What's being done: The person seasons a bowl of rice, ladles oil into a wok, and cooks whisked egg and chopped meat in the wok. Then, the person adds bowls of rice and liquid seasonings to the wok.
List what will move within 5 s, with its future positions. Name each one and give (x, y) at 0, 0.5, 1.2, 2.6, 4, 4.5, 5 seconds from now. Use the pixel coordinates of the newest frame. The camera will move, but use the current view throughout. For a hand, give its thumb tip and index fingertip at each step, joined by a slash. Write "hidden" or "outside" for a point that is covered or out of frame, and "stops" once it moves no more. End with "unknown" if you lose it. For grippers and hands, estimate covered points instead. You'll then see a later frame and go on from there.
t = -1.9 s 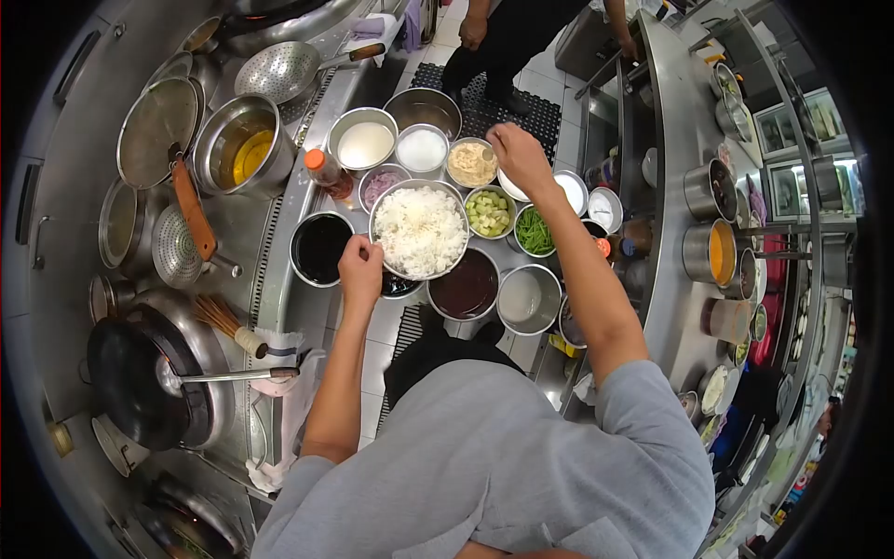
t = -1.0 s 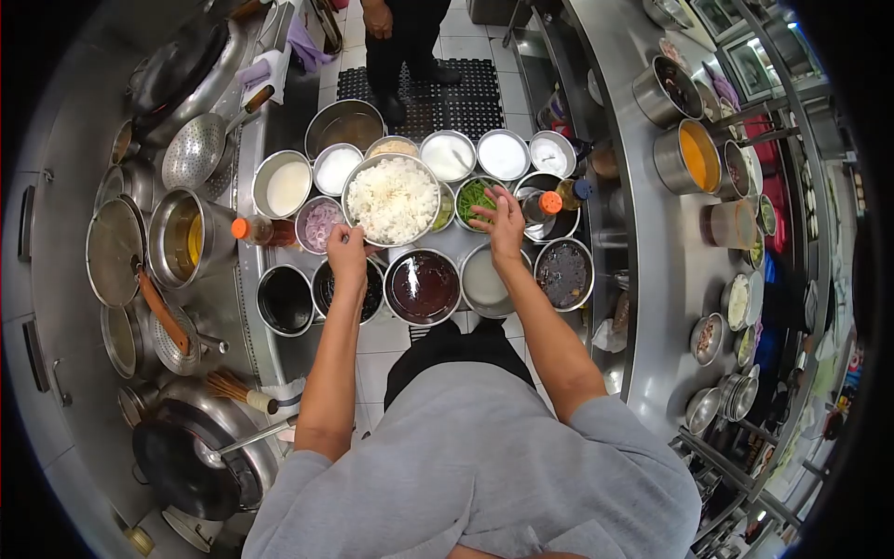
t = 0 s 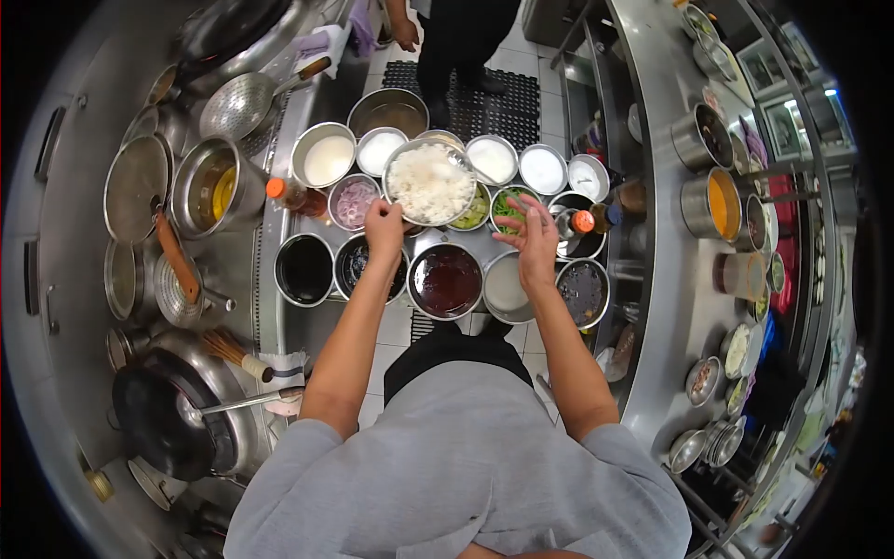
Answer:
steel bowl of white rice: (429, 183) (366, 216) (372, 213) (484, 204) (495, 211) (507, 205) (518, 191)
long metal seasoning spoon: (478, 175) (467, 166) (469, 169) (578, 152) (578, 163) (583, 166) (587, 146)
left hand: (399, 204)/(393, 213) (339, 245)/(336, 256) (346, 241)/(342, 250) (440, 232)/(436, 240) (453, 242)/(449, 251) (463, 234)/(459, 241) (476, 215)/(471, 221)
right hand: (535, 206)/(522, 196) (510, 183)/(501, 179) (501, 181)/(494, 176) (625, 152)/(609, 153) (618, 157)/(605, 159) (617, 160)/(605, 163) (635, 136)/(619, 138)

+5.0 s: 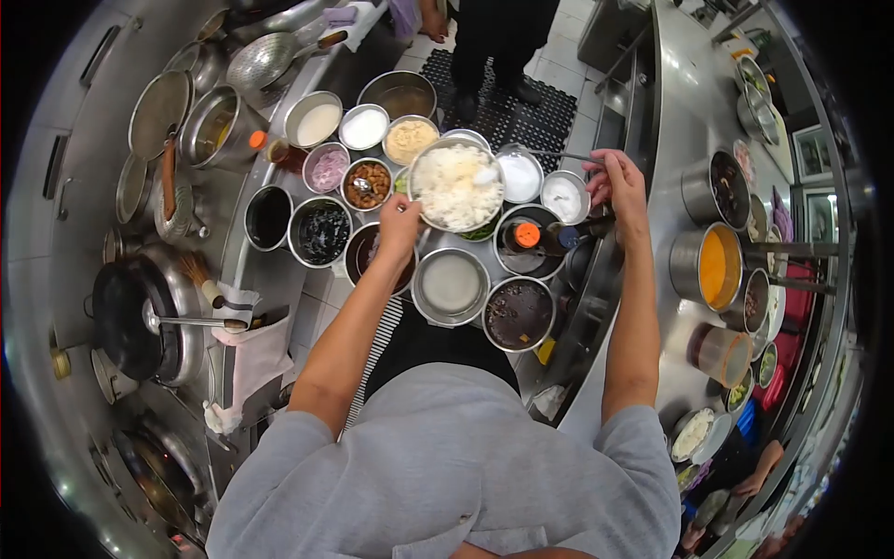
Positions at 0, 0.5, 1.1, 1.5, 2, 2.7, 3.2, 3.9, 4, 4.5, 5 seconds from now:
steel bowl of white rice: (455, 184) (507, 235) (571, 451) (589, 475) stops
left hand: (420, 203)/(414, 208) (455, 221)/(444, 220) (564, 442)/(567, 438) (502, 446)/(510, 427) (296, 473)/(298, 472) (303, 468)/(303, 463) (273, 388)/(275, 385) (248, 439)/(250, 436) (214, 461)/(217, 460) unknown
right hand: (608, 153)/(592, 153) (600, 336)/(614, 319) (491, 443)/(499, 431) (463, 433)/(463, 425) (425, 401)/(430, 407) (247, 329)/(250, 323) (248, 377)/(258, 379) (287, 372)/(282, 359) (266, 365)/(263, 350) unknown

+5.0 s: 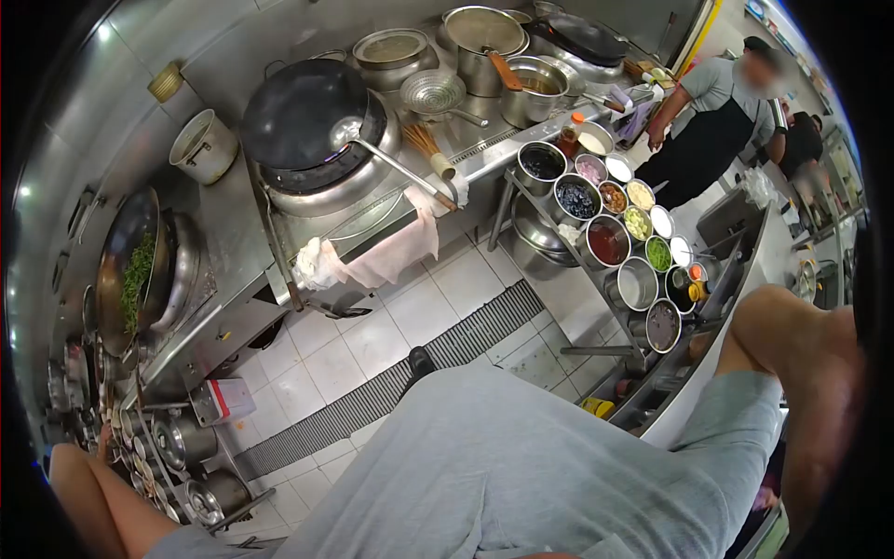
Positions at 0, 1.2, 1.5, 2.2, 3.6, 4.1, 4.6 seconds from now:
light green cloth: hidden hidden hidden hidden hidden (527, 467) (592, 435)
left hand: outside outside outside outside (471, 253)/(470, 239) (512, 216)/(511, 205) (598, 408)/(593, 419)

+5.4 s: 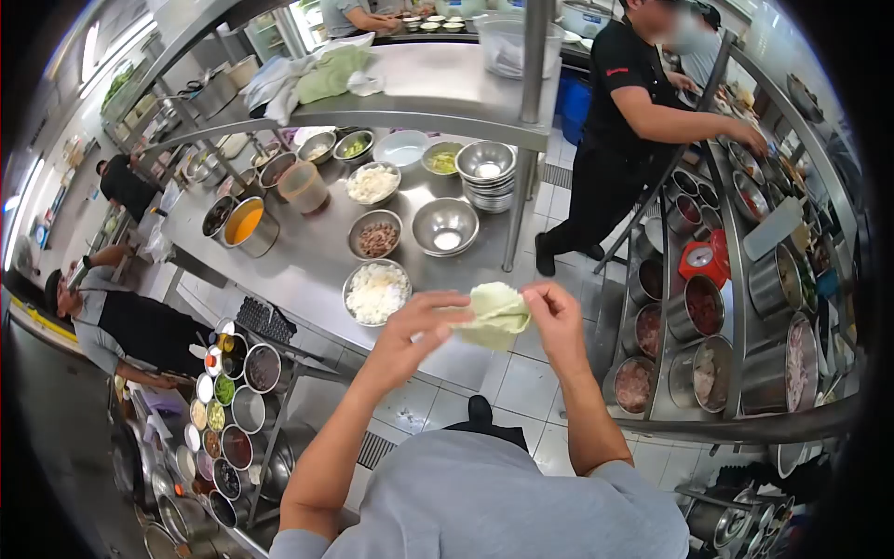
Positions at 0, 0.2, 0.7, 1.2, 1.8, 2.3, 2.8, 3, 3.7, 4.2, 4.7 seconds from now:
light green cloth: (493, 316) (517, 329) (458, 368) (420, 353) (360, 449) (371, 493) (437, 488) (425, 495) (358, 497) (301, 464) (293, 436)
left hand: (448, 332)/(468, 319) (485, 337)/(500, 325) (471, 318)/(476, 308) (392, 319)/(402, 303) (393, 456)/(427, 439) (308, 500)/(342, 495) (324, 504)/(363, 502) (352, 496)/(397, 491) (271, 555)/outside (249, 524)/(280, 533) (250, 540)/(290, 555)
right hand: (527, 295)/(521, 300) (553, 280)/(554, 271) (460, 354)/(485, 350) (464, 341)/(465, 333) (505, 373)/(497, 361) (488, 392)/(485, 386) (521, 460)/(522, 460) (525, 455)/(526, 454) (527, 443)/(528, 440) (527, 437)/(527, 435) (514, 428)/(516, 427)

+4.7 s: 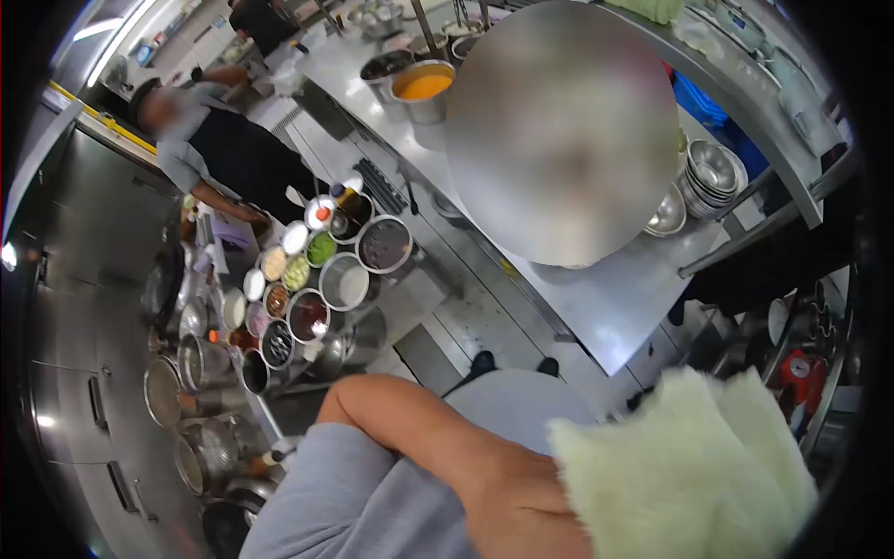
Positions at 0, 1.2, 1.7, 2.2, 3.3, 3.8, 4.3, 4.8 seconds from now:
light green cloth: (677, 468) (562, 207) (612, 213) (598, 193) (761, 102) hidden hidden hidden
left hand: outside (527, 188)/(530, 179) (534, 182)/(567, 159) (575, 152)/(591, 132) (415, 405)/(417, 396) (413, 422)/(414, 418) (409, 404)/(409, 402) (424, 391)/(425, 389)
right hand: (596, 421)/(596, 420) (700, 228)/(660, 200) (735, 215)/(739, 188) (694, 213)/(692, 185) (741, 110)/(752, 90) (464, 278)/(470, 260) (481, 207)/(501, 206) (446, 230)/(473, 222)

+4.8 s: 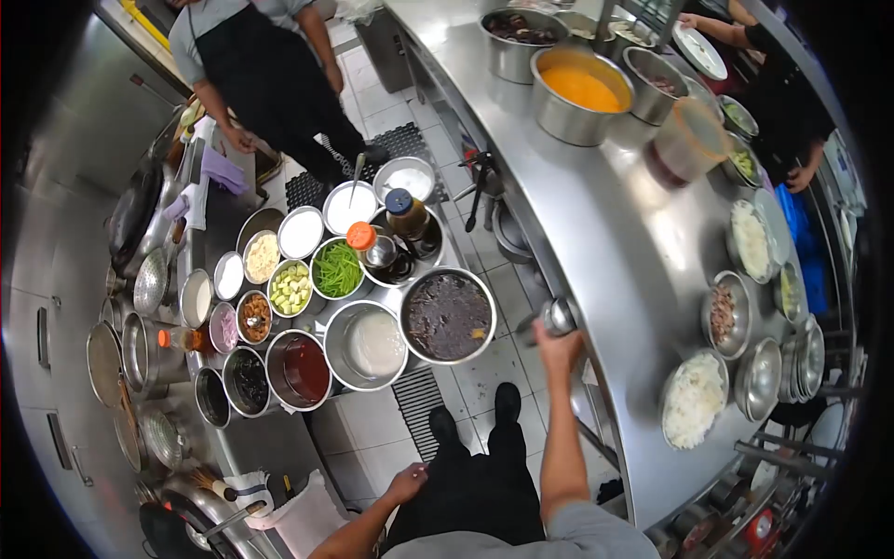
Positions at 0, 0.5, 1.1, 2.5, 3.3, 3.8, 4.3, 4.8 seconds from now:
stainless steel flask: (557, 319) outside hidden hidden hidden hidden hidden hidden
left hand: (424, 473)/(424, 465) (523, 517)/(549, 512) unknown
right hand: (536, 314)/(569, 310) outside/(623, 551) unknown

